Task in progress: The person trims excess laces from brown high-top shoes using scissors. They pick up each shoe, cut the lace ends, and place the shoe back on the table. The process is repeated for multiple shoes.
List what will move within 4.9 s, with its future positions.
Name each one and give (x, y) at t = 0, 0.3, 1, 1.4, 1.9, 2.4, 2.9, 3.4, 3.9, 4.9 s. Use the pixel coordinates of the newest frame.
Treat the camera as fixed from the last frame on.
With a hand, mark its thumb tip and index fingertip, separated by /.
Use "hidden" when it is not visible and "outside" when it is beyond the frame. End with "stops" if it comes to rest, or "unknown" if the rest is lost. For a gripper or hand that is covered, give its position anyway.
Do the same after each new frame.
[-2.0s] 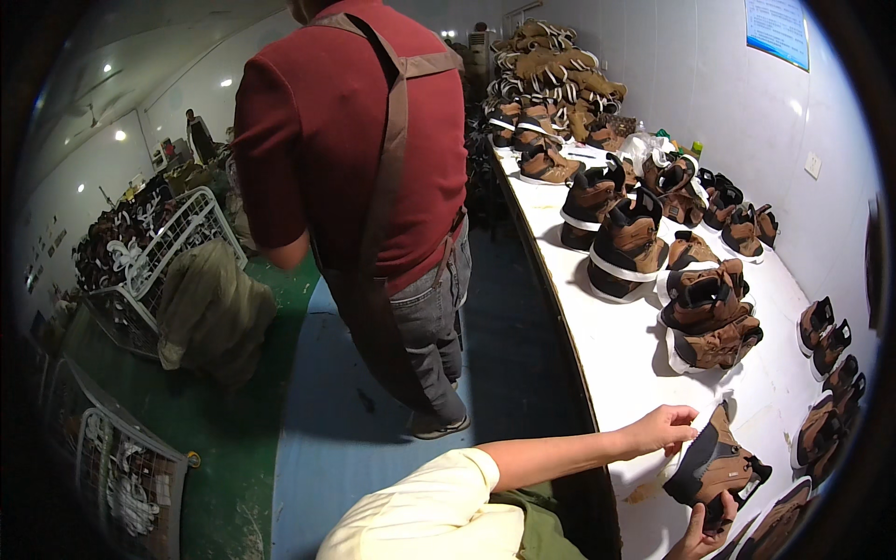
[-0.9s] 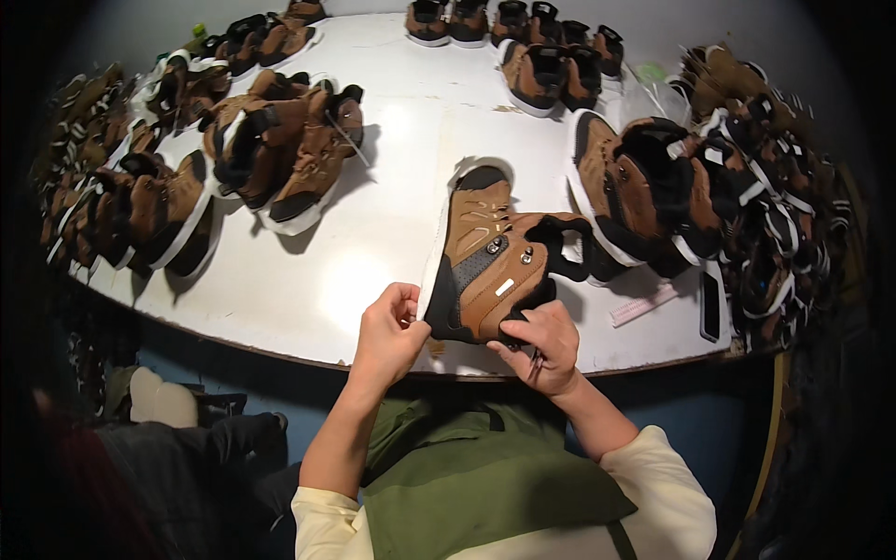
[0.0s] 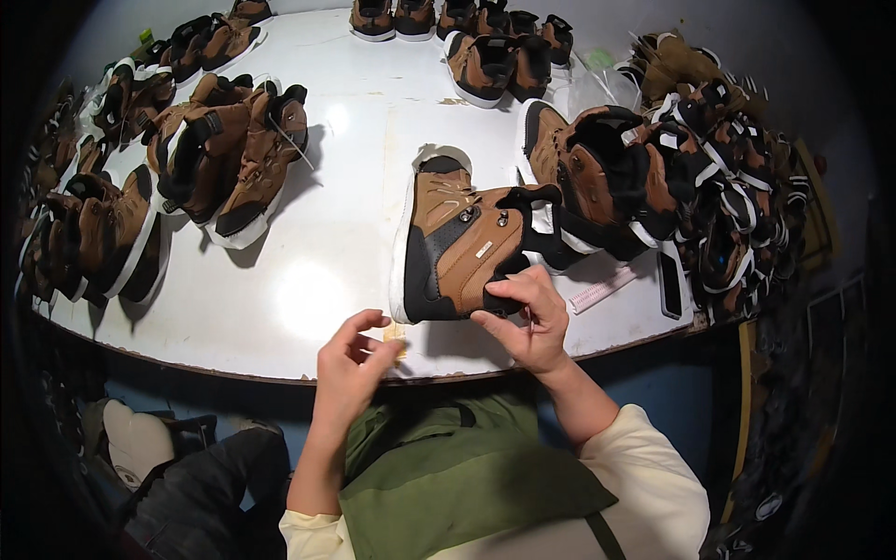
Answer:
brown high-top shoe: (462, 245) (460, 241) (456, 243) (454, 240) (439, 237) (435, 236) (425, 231) (432, 235) (442, 229) (488, 283)
small thread snips: (528, 315) (529, 308) (542, 264) (510, 202) (451, 172) (435, 168) (410, 171) (437, 170) (472, 168) (578, 330)
left hand: (389, 341)/(381, 313) (401, 341)/(394, 326) (382, 386)/(381, 370) (418, 343)/(408, 299) (410, 325)/(396, 305) (408, 314)/(393, 297) (402, 300)/(389, 295) (396, 384)/(377, 389) (380, 381)/(389, 374) (435, 368)/(425, 327)
right hand: (473, 318)/(491, 288) (473, 310)/(488, 280) (487, 264)/(497, 223) (469, 202)/(460, 173) (416, 188)/(410, 179) (406, 186)/(400, 182) (388, 190)/(390, 184) (409, 181)/(412, 181) (435, 171)/(431, 176) (535, 325)/(538, 284)

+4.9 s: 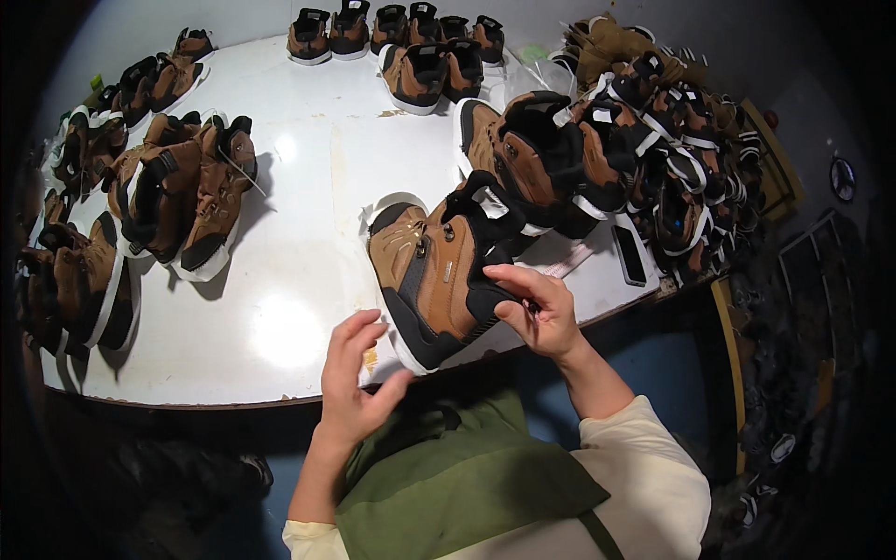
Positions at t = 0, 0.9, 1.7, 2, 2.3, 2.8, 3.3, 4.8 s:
brown high-top shoe: (437, 277) (425, 287) (421, 289) (405, 295) (404, 294) (387, 296) (373, 299) (354, 299)
small thread snips: (532, 307) (520, 347) (513, 292) (496, 297) (495, 298) (488, 304) (473, 314) (451, 266)
left hand: (403, 368)/(385, 329) (437, 369)/(435, 336) (390, 342)/(377, 310) (395, 343)/(385, 313) (384, 352)/(381, 313) (370, 364)/(370, 324) (337, 349)/(315, 327) (379, 309)/(372, 284)
right hand: (489, 310)/(485, 270) (500, 344)/(493, 337) (483, 294)/(477, 278) (471, 300)/(460, 287) (468, 304)/(460, 290) (457, 314)/(451, 295) (439, 325)/(432, 303) (412, 279)/(409, 261)

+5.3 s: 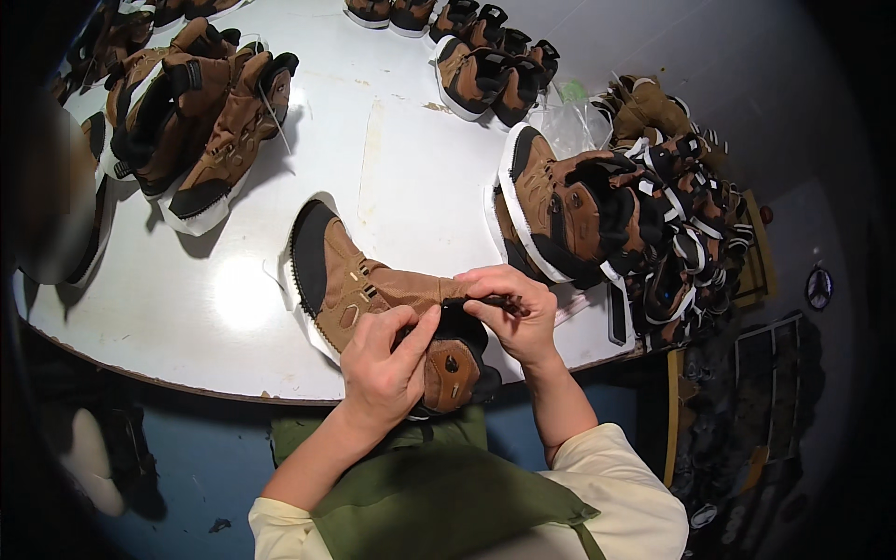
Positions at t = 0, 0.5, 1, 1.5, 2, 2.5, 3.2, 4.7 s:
brown high-top shoe: (385, 305) (394, 311) (374, 315) (371, 334) (372, 361) (361, 359) stops
small thread snips: (510, 304) (500, 303) (503, 328) (480, 363) (430, 283) (403, 256) (392, 260) (386, 256)
left hand: (417, 341)/(435, 310) (399, 328)/(402, 315) (387, 326)/(386, 320) (358, 359)/(364, 347) (343, 298)/(343, 285) (312, 272)/(331, 270) (326, 277)/(329, 272) (346, 324)/(342, 312)
right hand: (462, 304)/(468, 290) (455, 307)/(462, 285) (449, 333)/(466, 284) (438, 341)/(440, 322) (386, 301)/(374, 281) (373, 269)/(354, 271) (363, 301)/(353, 276) (359, 288)/(345, 272)

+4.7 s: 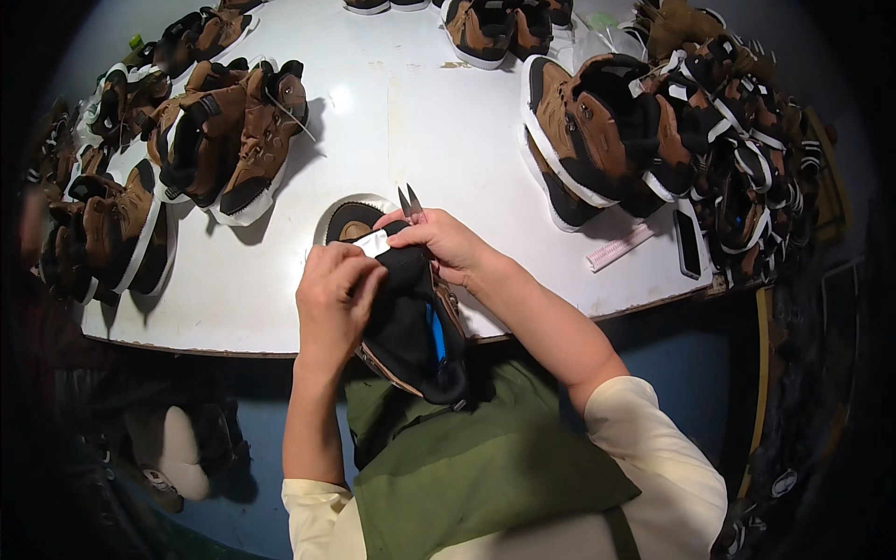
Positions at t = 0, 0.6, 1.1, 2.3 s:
brown high-top shoe: (399, 308) (391, 304) (358, 271) (376, 237)
small thread snips: (412, 207) (422, 205) (498, 246) (500, 306)
left hand: (376, 274)/(369, 262) (354, 293)/(326, 255) (275, 242)/(309, 223) (311, 195)/(338, 177)
right hand: (390, 240)/(377, 229) (381, 240)/(380, 226) (472, 244)/(452, 255) (443, 316)/(464, 217)

